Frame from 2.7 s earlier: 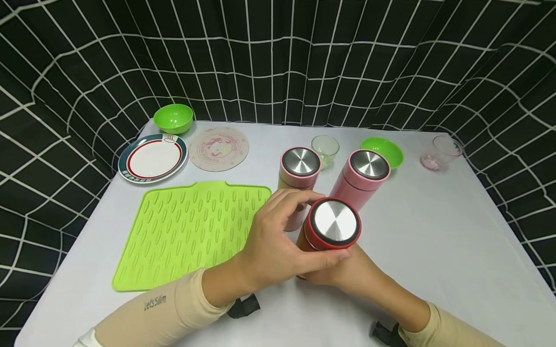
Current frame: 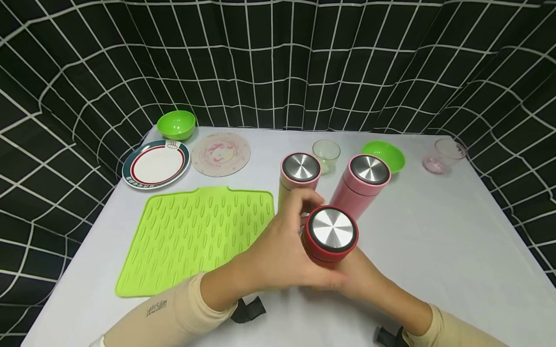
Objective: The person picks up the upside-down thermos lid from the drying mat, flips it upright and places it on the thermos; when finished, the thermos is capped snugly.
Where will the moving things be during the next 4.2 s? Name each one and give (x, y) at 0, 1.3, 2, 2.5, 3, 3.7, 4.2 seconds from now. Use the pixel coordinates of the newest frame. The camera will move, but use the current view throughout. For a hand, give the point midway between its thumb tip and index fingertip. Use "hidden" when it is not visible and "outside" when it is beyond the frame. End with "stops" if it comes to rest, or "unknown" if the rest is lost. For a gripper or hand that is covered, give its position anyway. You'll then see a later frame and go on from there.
red thermos lid with steel top: (331, 232) (331, 233) (332, 232) (331, 233) (331, 234) (330, 236) (339, 242)
left hand: (340, 236) (343, 235) (339, 237) (342, 237) (341, 238) (345, 240) (350, 247)

